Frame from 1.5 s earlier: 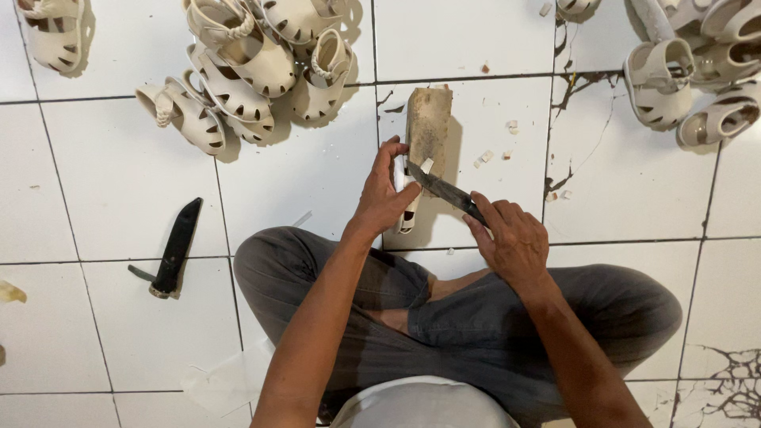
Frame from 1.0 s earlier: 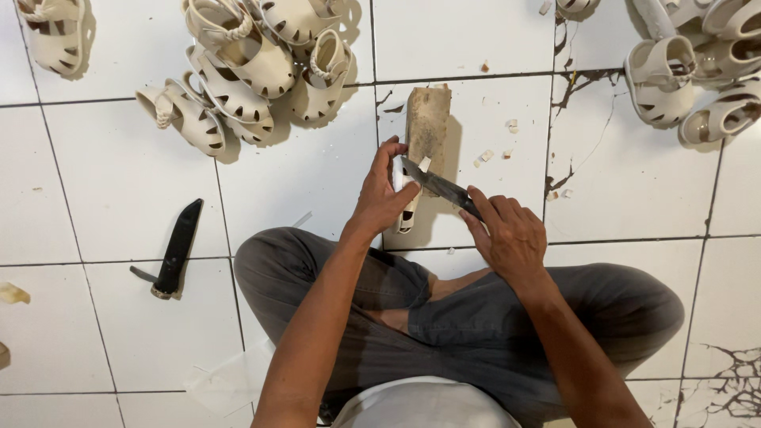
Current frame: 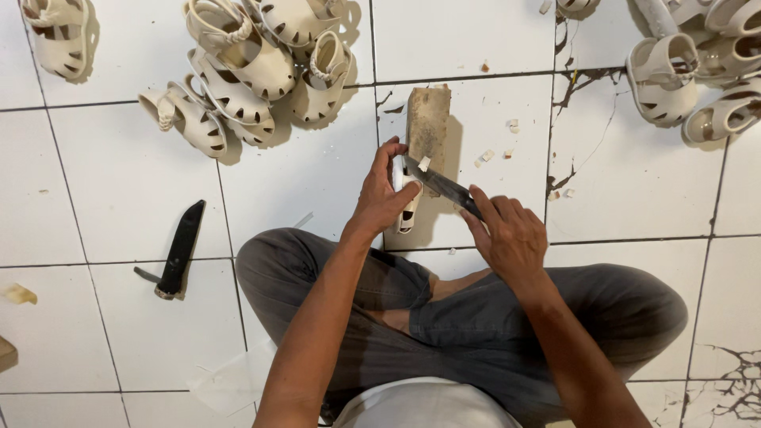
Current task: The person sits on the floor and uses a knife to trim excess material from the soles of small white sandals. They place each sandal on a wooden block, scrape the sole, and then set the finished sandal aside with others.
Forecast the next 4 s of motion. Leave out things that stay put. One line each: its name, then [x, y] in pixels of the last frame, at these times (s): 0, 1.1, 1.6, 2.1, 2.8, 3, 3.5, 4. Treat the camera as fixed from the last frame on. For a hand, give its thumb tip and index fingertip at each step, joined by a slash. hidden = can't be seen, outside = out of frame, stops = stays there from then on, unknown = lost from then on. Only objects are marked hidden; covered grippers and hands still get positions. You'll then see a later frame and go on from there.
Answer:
knife with black handle: [449, 189] [450, 178] [451, 180] [476, 195] [500, 204] [496, 200] [632, 168] [689, 104]
small white sandal: [405, 196] [406, 195] [406, 196] [406, 190] [376, 218] [326, 193] [190, 116] [190, 121]
small white sandal: [723, 115] [723, 115] [723, 115] [723, 115] [723, 115] [723, 115] [723, 115] [745, 121]
left hand: [417, 186]/[404, 147] [420, 179]/[405, 145] [422, 179]/[402, 148] [425, 175]/[379, 139] [365, 211]/[366, 173] [295, 182]/[315, 163] [219, 129]/[165, 105] [347, 187]/[338, 163]
right hand: [462, 213]/[473, 189] [465, 195]/[466, 182] [466, 197]/[471, 183] [491, 210]/[494, 200] [513, 229]/[502, 225] [511, 224]/[503, 221] [609, 164]/[634, 173] [714, 130]/[721, 118]

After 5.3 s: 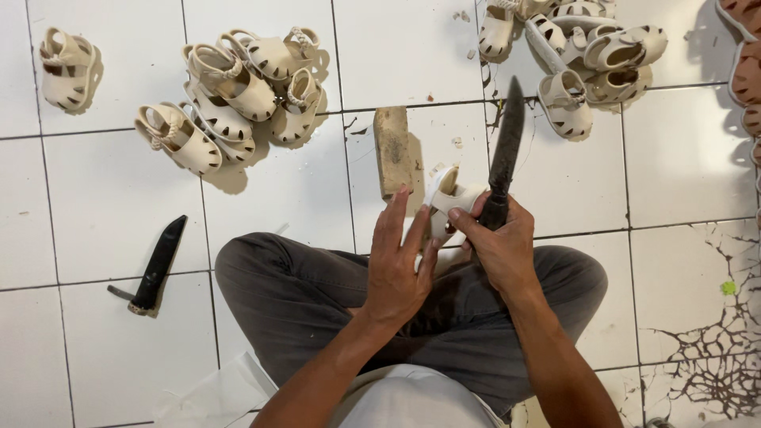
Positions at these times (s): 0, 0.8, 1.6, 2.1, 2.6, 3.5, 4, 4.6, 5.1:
knife with black handle: [505, 155] [502, 168] [431, 141] [428, 152] [430, 205] [427, 206] [432, 206] [432, 202] [429, 198]
small white sandal: [452, 200] [440, 206] [319, 170] [390, 204] [383, 198] stops
left hand: [436, 242]/[426, 206] [430, 217]/[424, 214] [329, 179]/[328, 182] [394, 186]/[392, 187] [393, 187]/[380, 170] [396, 188]/[376, 163] [397, 190]/[368, 154] stops
right hand: [454, 212]/[473, 214] [445, 212]/[466, 217] [407, 181]/[421, 166] [404, 185]/[419, 192] [442, 220]/[443, 221] [439, 220]/[443, 213] [443, 220]/[450, 209] [447, 218]/[453, 205] [443, 214]/[449, 199]

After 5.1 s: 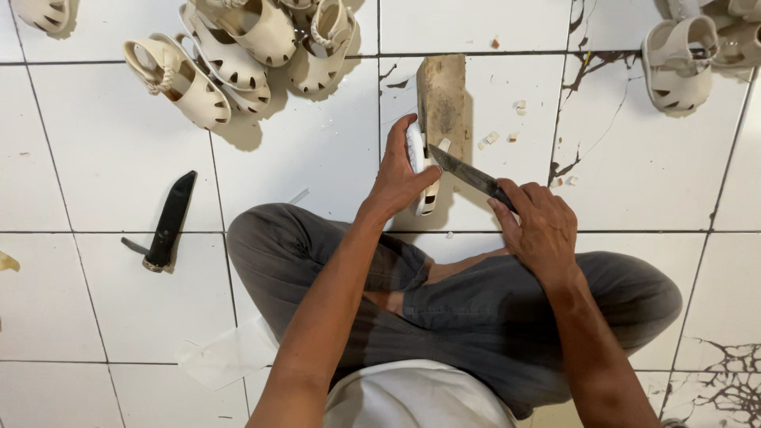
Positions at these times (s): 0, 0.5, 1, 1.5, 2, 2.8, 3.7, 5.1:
knife with black handle: [476, 180] [481, 184] [475, 178] [475, 176] [477, 177] [474, 176] [465, 166] [465, 166]
right hand: [491, 202]/[501, 184] [494, 204]/[504, 187] [492, 200]/[501, 181] [489, 199]/[500, 177] [496, 202]/[506, 181] [490, 199]/[500, 176] [478, 190]/[489, 165] [483, 191]/[492, 167]

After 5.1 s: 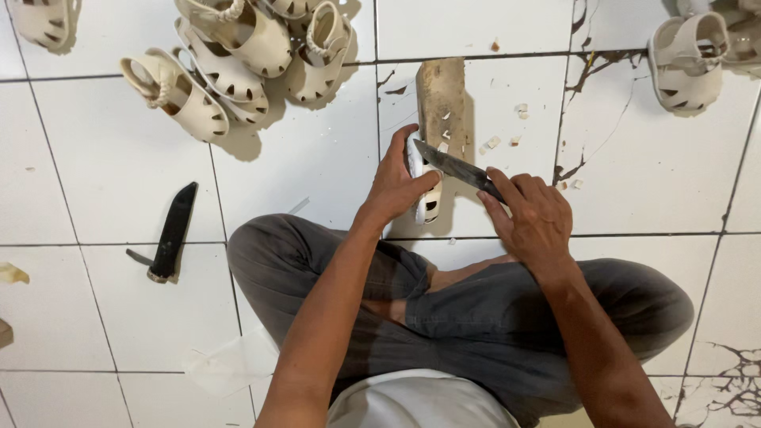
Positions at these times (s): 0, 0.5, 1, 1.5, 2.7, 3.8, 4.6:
knife with black handle: [466, 172] [476, 177] [474, 167] [473, 174] [502, 185] [487, 185] [494, 170]
small white sandal: [424, 177] [426, 177] [424, 176] [423, 177] [425, 176] [397, 189] [294, 146]
left hand: [439, 175]/[417, 124] [437, 177]/[415, 128] [440, 167]/[414, 124] [439, 169]/[414, 126] [441, 165]/[414, 122] [395, 183]/[387, 151] [248, 139]/[275, 126]
right hand: [485, 197]/[494, 173] [486, 198]/[497, 172] [492, 182]/[492, 177] [490, 195]/[499, 174] [518, 205]/[523, 192] [505, 209]/[501, 205] [508, 198]/[506, 191]

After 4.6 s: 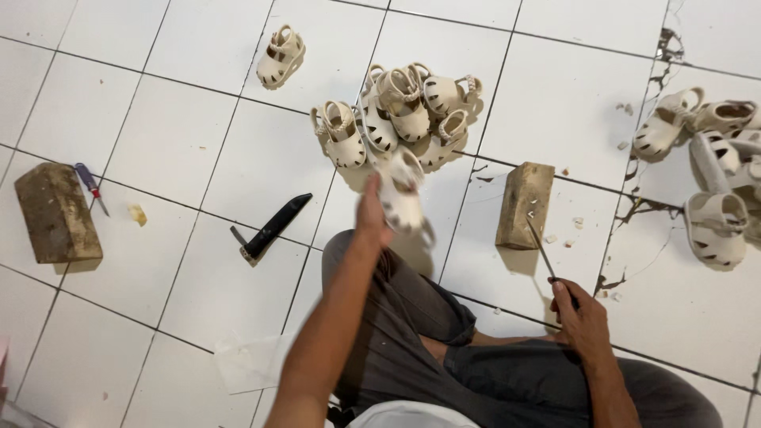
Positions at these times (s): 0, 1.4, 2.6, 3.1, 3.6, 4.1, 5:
knife with black handle: [547, 262] [613, 241] [607, 286] [613, 267] [619, 254] [640, 256] [648, 263]
small white sandal: [401, 190] [375, 163] stops
small white sandal: [716, 229] [533, 265] [511, 267] [514, 275] [519, 283] [549, 275] [551, 277]
left hand: [375, 173]/[388, 175] [547, 244]/[537, 231] [529, 249]/[517, 234] [539, 261]/[524, 234] [528, 255]/[528, 244] [544, 296]/[538, 260] [547, 282]/[542, 276]
right hand: [556, 286]/[553, 283] [582, 270]/[600, 252] [555, 300]/[559, 290] [554, 287]/[564, 286] [554, 290]/[571, 300] [563, 284]/[585, 295] [564, 282]/[588, 295]

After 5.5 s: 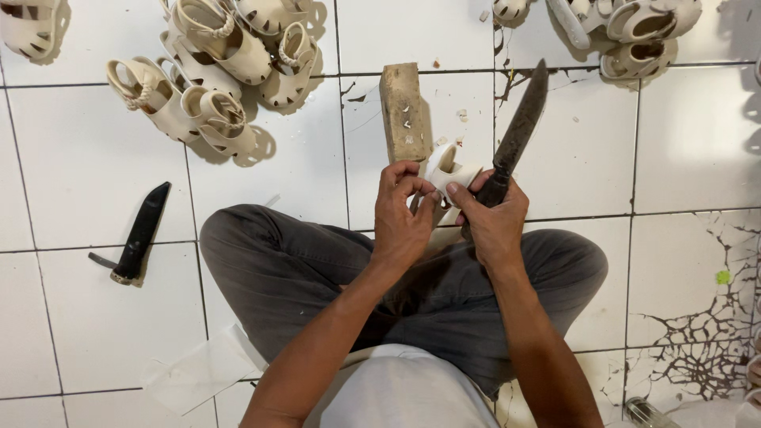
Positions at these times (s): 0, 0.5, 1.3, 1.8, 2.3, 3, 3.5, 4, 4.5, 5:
knife with black handle: [515, 137] [442, 138] [432, 116] [434, 94] [445, 171] [438, 174] [441, 176] [442, 171] [445, 170] [440, 166]
small white sandal: [447, 181] [388, 195] [397, 172] stops
left hand: [437, 194]/[431, 193] [382, 192]/[376, 193] [402, 150]/[398, 152] [402, 151]/[398, 153] [404, 147]/[388, 130] [411, 150]/[390, 129] [409, 157]/[389, 132] stops
right hand: [452, 185]/[474, 188] [410, 177]/[424, 179] [410, 155]/[430, 150] [416, 125]/[432, 133] [456, 186]/[457, 187] [449, 192]/[460, 185] [454, 197]/[467, 183] [457, 193]/[469, 177] [458, 191]/[471, 174] [456, 188]/[468, 170]

